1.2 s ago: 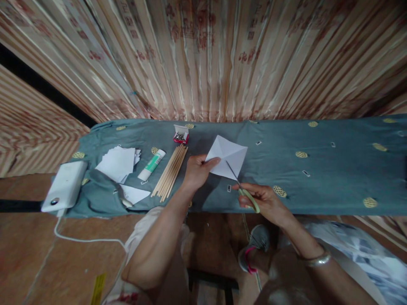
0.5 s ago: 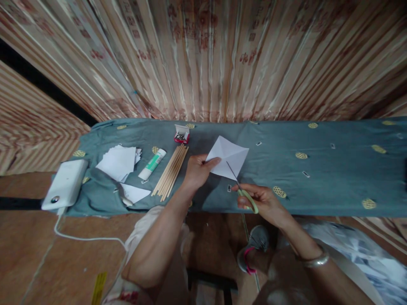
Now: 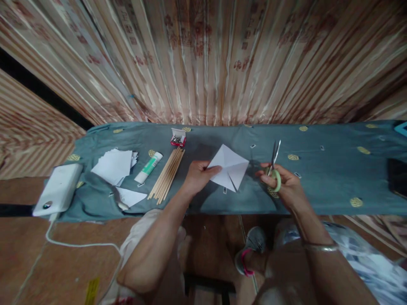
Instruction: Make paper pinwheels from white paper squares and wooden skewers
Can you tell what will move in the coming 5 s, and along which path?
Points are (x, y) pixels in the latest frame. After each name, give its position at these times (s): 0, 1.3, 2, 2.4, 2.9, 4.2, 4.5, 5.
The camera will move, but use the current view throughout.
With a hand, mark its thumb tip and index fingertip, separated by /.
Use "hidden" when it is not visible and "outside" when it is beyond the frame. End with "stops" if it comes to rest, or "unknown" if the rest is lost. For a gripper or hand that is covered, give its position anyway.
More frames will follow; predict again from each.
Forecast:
creased white paper square: hidden (228, 166) (219, 158) (221, 159) (221, 159) (220, 159) (223, 161) (223, 162)
green-handled scissors: (273, 168) (249, 170) (241, 197) (239, 196) stops
right hand: (259, 178)/(259, 168) (236, 181)/(239, 172) (235, 210)/(229, 201) stops

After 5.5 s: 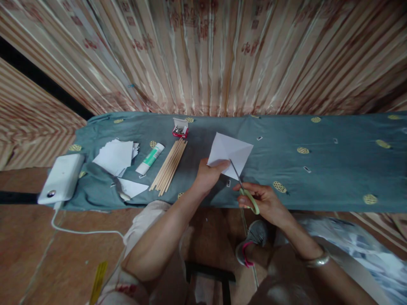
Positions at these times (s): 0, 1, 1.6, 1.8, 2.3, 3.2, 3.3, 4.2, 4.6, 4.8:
creased white paper square: (229, 154) (229, 154) (221, 145) (230, 152) (246, 175) (235, 156) (227, 150) (220, 143) stops
green-handled scissors: (243, 187) (243, 187) (256, 185) (274, 170) (271, 158) (264, 154) (258, 157) (241, 180) stops
left hand: (231, 163)/(226, 163) (231, 163)/(226, 163) (223, 153)/(219, 151) (229, 160)/(226, 161) (241, 180)/(239, 179) (235, 158)/(233, 160) (226, 151)/(225, 152) (217, 144)/(219, 144) stops
right hand: (236, 202)/(235, 192) (236, 200)/(234, 193) (249, 194)/(244, 188) (263, 176)/(259, 171) (255, 169)/(259, 159) (250, 155)/(253, 155) (249, 158)/(247, 159) (239, 189)/(229, 187) (237, 190)/(229, 188) (236, 191)/(229, 187)

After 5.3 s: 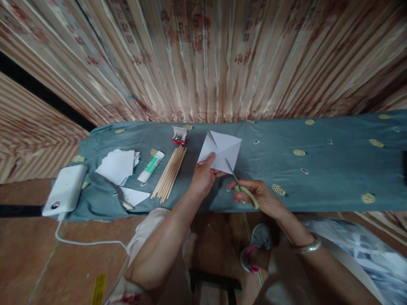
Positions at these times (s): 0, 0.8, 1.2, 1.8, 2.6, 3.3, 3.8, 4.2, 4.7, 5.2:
creased white paper square: (220, 152) (221, 153) (222, 154) (222, 154) (219, 153) (237, 173) (243, 180) (242, 166) (232, 155) (233, 151)
green-handled scissors: (239, 186) (240, 185) (239, 185) (239, 184) (241, 190) (278, 172) (271, 173) (272, 165) (263, 176) (252, 195)
left hand: (218, 152)/(219, 153) (219, 153)/(221, 155) (221, 154)/(221, 155) (221, 155)/(221, 156) (217, 154)/(216, 155) (234, 171)/(231, 173) (240, 173)/(241, 178) (252, 179)/(247, 180) (240, 167)/(233, 166) (240, 163)/(234, 163)
right hand: (234, 196)/(230, 192) (233, 197)/(231, 192) (232, 197)/(231, 192) (231, 196)/(231, 192) (237, 203)/(234, 198) (263, 183)/(263, 174) (256, 183)/(260, 174) (256, 169)/(261, 164) (253, 182)/(248, 179) (246, 206)/(241, 203)

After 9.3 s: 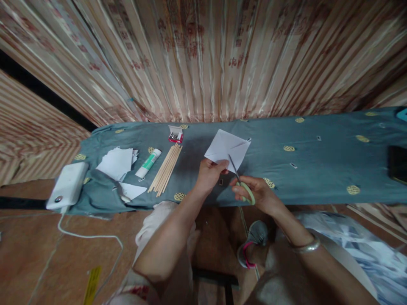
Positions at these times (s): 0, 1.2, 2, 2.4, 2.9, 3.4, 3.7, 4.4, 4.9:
creased white paper square: (227, 150) (226, 149) (225, 157) (223, 166) (224, 167) (223, 166) stops
green-handled scissors: (240, 180) (239, 180) (264, 178) (289, 167) (284, 163) (278, 162) (269, 162) (276, 164) (278, 165)
green and white glue stick: (149, 162) (149, 162) (149, 162) (149, 162) (149, 162) (149, 162) (149, 162) (150, 162) (144, 155)
white glue stick cap: (141, 173) (141, 173) (141, 173) (141, 173) (141, 173) (141, 173) (141, 173) (141, 172) (168, 176)
left hand: (231, 162)/(228, 162) (230, 162)/(227, 161) (227, 166)/(226, 165) (223, 172)/(219, 167) (227, 185)/(227, 171) (230, 188)/(226, 170) (224, 184)/(221, 167) (146, 170)/(145, 163) (140, 162)/(139, 155)
right hand: (232, 189)/(232, 190) (230, 190)/(232, 191) (262, 183)/(266, 180) (285, 170)/(295, 168) (281, 165)/(292, 166) (276, 164)/(284, 166) (267, 164)/(275, 167) (276, 165)/(284, 168) (282, 159)/(289, 160)

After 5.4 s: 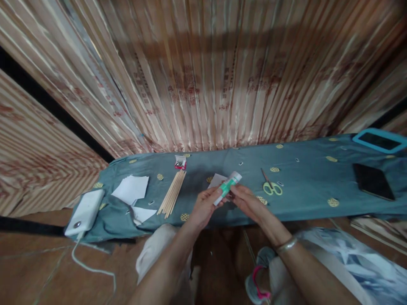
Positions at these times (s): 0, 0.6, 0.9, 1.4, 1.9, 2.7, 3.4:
green and white glue stick: (228, 186) (226, 178) (235, 171) (236, 173) (238, 176) (237, 174) (243, 173)
white glue stick cap: (218, 200) (216, 189) (204, 184) (198, 186) (199, 184) stops
left hand: (225, 190)/(226, 190) (223, 183)/(225, 186) (212, 185)/(211, 184) (202, 187)/(202, 180) (201, 188)/(203, 180) (220, 195)/(223, 189) (221, 197)/(222, 188)
right hand: (230, 187)/(223, 186) (225, 180)/(223, 181) (234, 172)/(232, 175) (235, 173)/(234, 176) (236, 177)/(235, 178) (232, 174)/(232, 176) (239, 170)/(238, 175)

